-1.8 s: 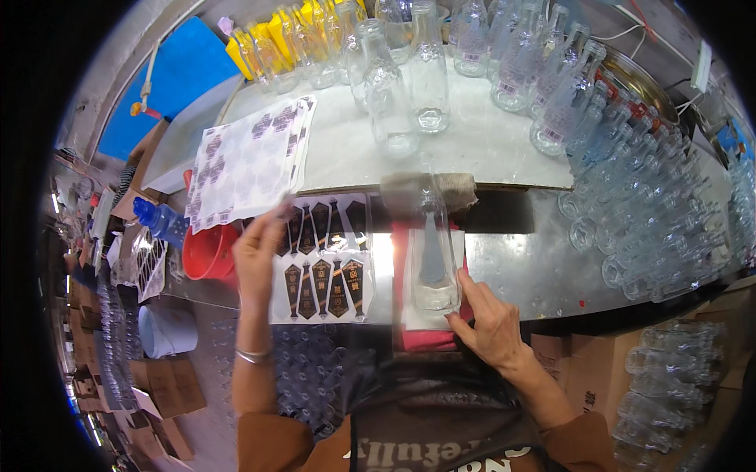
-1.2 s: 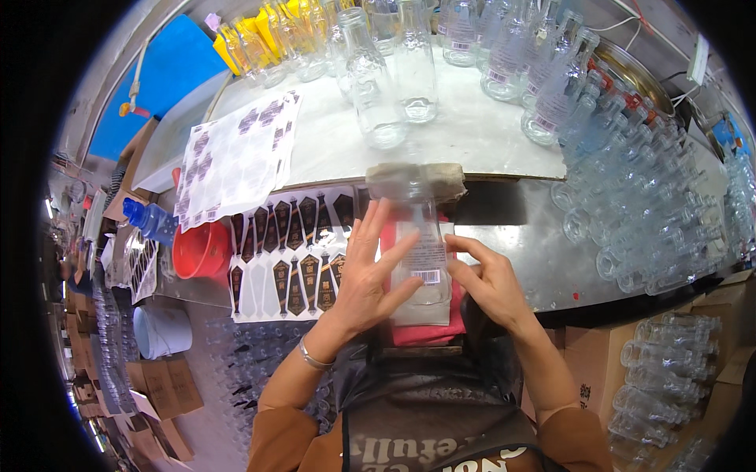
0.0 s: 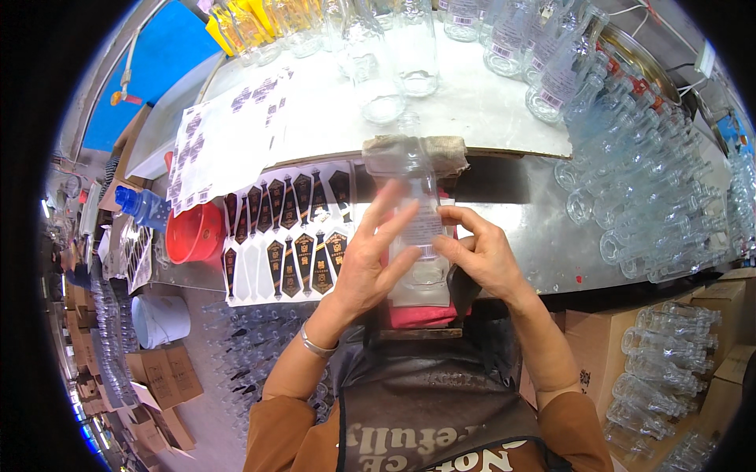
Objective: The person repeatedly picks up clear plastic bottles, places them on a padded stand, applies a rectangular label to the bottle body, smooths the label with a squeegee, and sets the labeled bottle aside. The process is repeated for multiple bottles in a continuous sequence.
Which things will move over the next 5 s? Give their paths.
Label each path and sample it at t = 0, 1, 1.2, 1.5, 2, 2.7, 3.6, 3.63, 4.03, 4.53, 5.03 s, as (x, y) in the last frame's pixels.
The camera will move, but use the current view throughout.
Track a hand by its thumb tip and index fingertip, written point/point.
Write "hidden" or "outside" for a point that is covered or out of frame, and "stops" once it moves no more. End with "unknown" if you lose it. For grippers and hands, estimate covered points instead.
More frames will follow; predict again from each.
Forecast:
clear glass bottle: (418, 224) (421, 224) (429, 223) (435, 223) (418, 225) (422, 229) (450, 252) (456, 251) (516, 51) (515, 44) (513, 45)
black squeegee: (463, 290) (458, 170) (416, 160) (388, 165) (402, 262) (439, 168) (498, 276) (505, 281) (538, 59) (535, 46) (394, 69)
clear label with purple text and barcode: (419, 232) (424, 232) (431, 230) (439, 230) (419, 231) (423, 237) (449, 261) (454, 259) (511, 69) (510, 63) (510, 61)
left hand: (416, 252)/(419, 204) (424, 282)/(388, 201) (427, 294)/(378, 217) (434, 285)/(361, 224) (419, 292)/(357, 225) (419, 295)/(368, 227) (444, 284)/(415, 209) (438, 283)/(408, 208) (419, 269)/(403, 216) (408, 265)/(403, 223) (402, 268)/(395, 228)
right hand: (437, 241)/(439, 214) (466, 166)/(457, 134) (439, 168)/(426, 149) (413, 209)/(402, 201) (431, 263)/(429, 257) (450, 180)/(444, 154) (448, 223)/(450, 180) (460, 207)/(464, 166) (517, 1)/outside outside (335, 17)/outside

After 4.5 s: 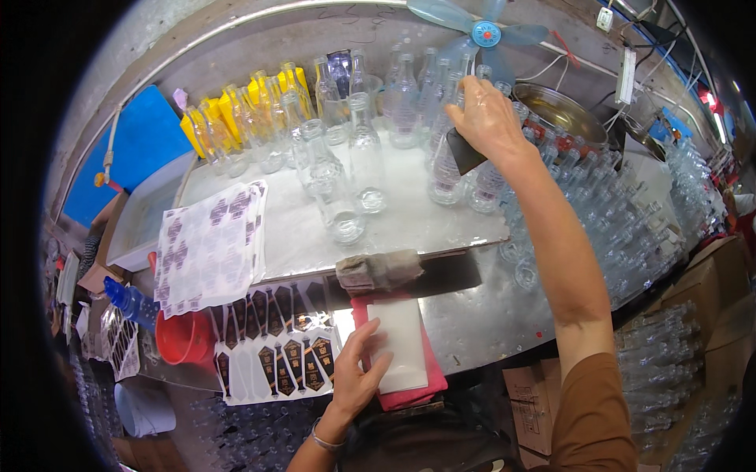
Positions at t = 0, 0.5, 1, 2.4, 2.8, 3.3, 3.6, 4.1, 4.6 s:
clear glass bottle: (332, 190) (337, 188) (387, 334) (395, 322) stops
black squeegee: (465, 151) (354, 203) (404, 307) (476, 369) (463, 364) (443, 356) (429, 350) hidden hidden
black tie-shaped label: (267, 367) (267, 367) (267, 367) (267, 367) (281, 376) (407, 381) (400, 340) stops
left hand: (386, 357)/(376, 323) (382, 360)/(370, 328) (393, 343)/(371, 296) (289, 405)/(273, 386) (252, 390)/(273, 381) (340, 377)/(344, 334) (400, 347)/(359, 297) (393, 336)/(388, 292) (394, 333)/(380, 289)
right hand: (448, 106)/(464, 84) (304, 158)/(309, 130) (361, 260)/(364, 230) (460, 328)/(451, 317) (424, 358)/(420, 340) (408, 376)/(403, 369) (393, 308)/(399, 302) (407, 344)/(405, 304) (407, 343)/(405, 302)

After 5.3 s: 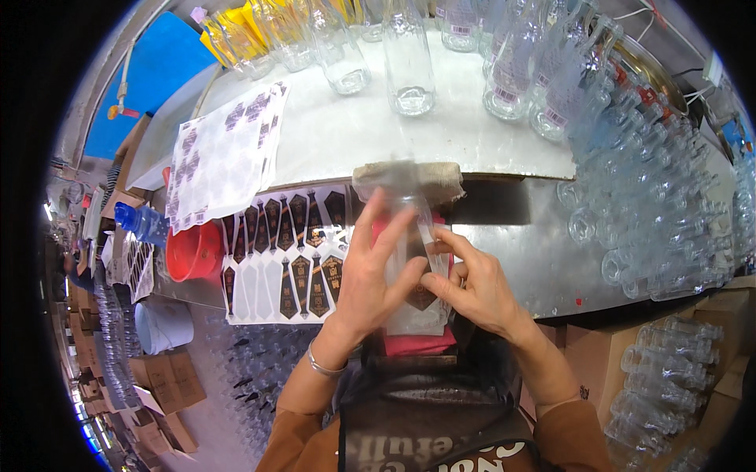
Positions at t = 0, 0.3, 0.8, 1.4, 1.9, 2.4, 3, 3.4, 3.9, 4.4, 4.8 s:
black squeegee: (462, 327) (474, 334) (468, 338) (475, 296) (463, 278) (463, 277) (463, 279) (464, 280) (483, 250) (450, 194) (434, 188)
left hand: (415, 260)/(407, 206) (403, 281)/(389, 230) (412, 291)/(392, 233) (413, 284)/(389, 229) (423, 281)/(391, 221) (404, 212)/(399, 201) (429, 265)/(394, 204) (431, 267)/(392, 204) (414, 224)/(399, 203) stops
right hand: (425, 281)/(435, 230) (438, 284)/(439, 244) (432, 292)/(439, 250) (445, 244)/(439, 230) (417, 208)/(425, 224) (422, 208)/(424, 230) (419, 213)/(422, 223) (418, 215)/(421, 222) (495, 196)/(469, 207) (449, 188)/(442, 165) (435, 183)/(421, 161)

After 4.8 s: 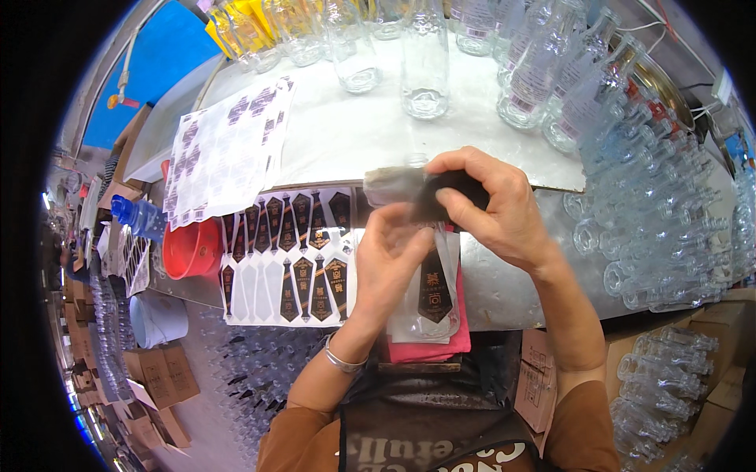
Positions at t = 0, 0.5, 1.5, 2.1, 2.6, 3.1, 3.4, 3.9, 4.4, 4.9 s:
black squeegee: (449, 197) (425, 179) hidden hidden hidden (471, 338) (471, 337) (471, 335) (465, 204) (429, 213)
left hand: (428, 230)/(408, 206) (425, 228)/(409, 207) (408, 223)/(415, 216) (417, 223)/(416, 214) (417, 222)/(418, 215) (418, 293)/(404, 245) (421, 296)/(405, 246) (424, 298)/(403, 245) stops
right hand: (450, 192)/(437, 168) (431, 175)/(420, 153) (456, 276)/(453, 244) (440, 294)/(445, 260) (438, 295)/(445, 261) (443, 293)/(444, 259) (442, 293)/(444, 260) (444, 293)/(444, 260) (467, 216)/(458, 186) (435, 223)/(418, 200)

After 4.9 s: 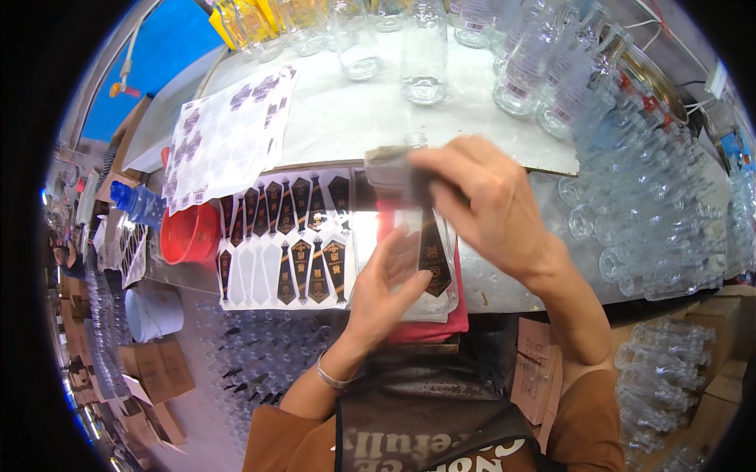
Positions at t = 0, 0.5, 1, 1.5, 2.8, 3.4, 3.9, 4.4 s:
black squeegee: (428, 186) (415, 278) (430, 196) (428, 250) (465, 192) (486, 326) hidden hidden
black tie-shaped label: (432, 260) (430, 249) (424, 261) (427, 261) (428, 257) (434, 239) (427, 246) (427, 246)
left hand: (425, 275)/(401, 228) (427, 320)/(386, 246) (420, 318)/(383, 237) (423, 316)/(385, 239) (425, 316)/(386, 239) (445, 306)/(393, 224) (426, 310)/(394, 241) (264, 120)/(241, 113)
right hand: (434, 196)/(418, 174) (439, 285)/(423, 275) (460, 229)/(452, 213) (448, 264)/(439, 241) (466, 216)/(457, 201) (476, 261)/(442, 273) (472, 294)/(479, 264) (499, 275)/(504, 256)

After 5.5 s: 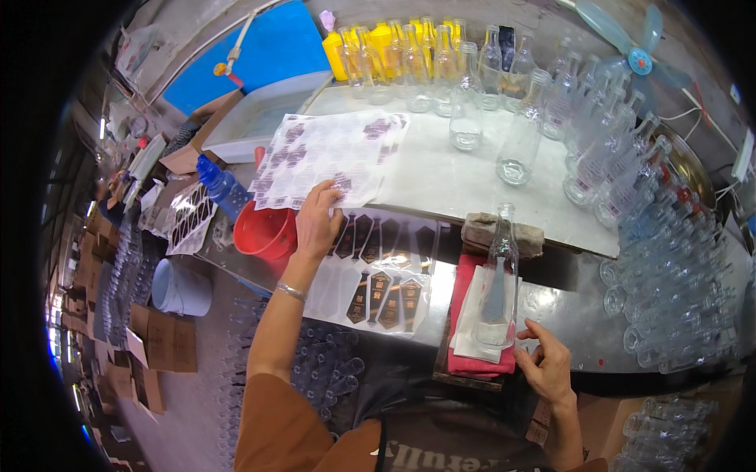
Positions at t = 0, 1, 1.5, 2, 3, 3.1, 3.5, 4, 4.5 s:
black squeegee: hidden hidden hidden hidden (531, 337) (555, 317) (528, 276) (494, 294) (490, 284)
clear label with purple text and barcode: (339, 186) (428, 251) (494, 298) (492, 299) (498, 299) (499, 300) (497, 300) stops
left hand: (336, 206)/(338, 189) (416, 255)/(421, 237) (479, 326)/(498, 297) (482, 314)/(496, 277) (488, 312)/(497, 276) (489, 314)/(498, 277) (487, 315)/(490, 270) (491, 347)/(460, 278) (478, 349)/(450, 277)
right hand: (516, 352)/(528, 324) (494, 352)/(510, 316) (501, 346)/(514, 309) (496, 312)/(501, 289) (544, 288)/(531, 286) (563, 285)/(550, 286) (529, 281)/(528, 261) (493, 326)/(490, 312) (512, 282)/(511, 276)

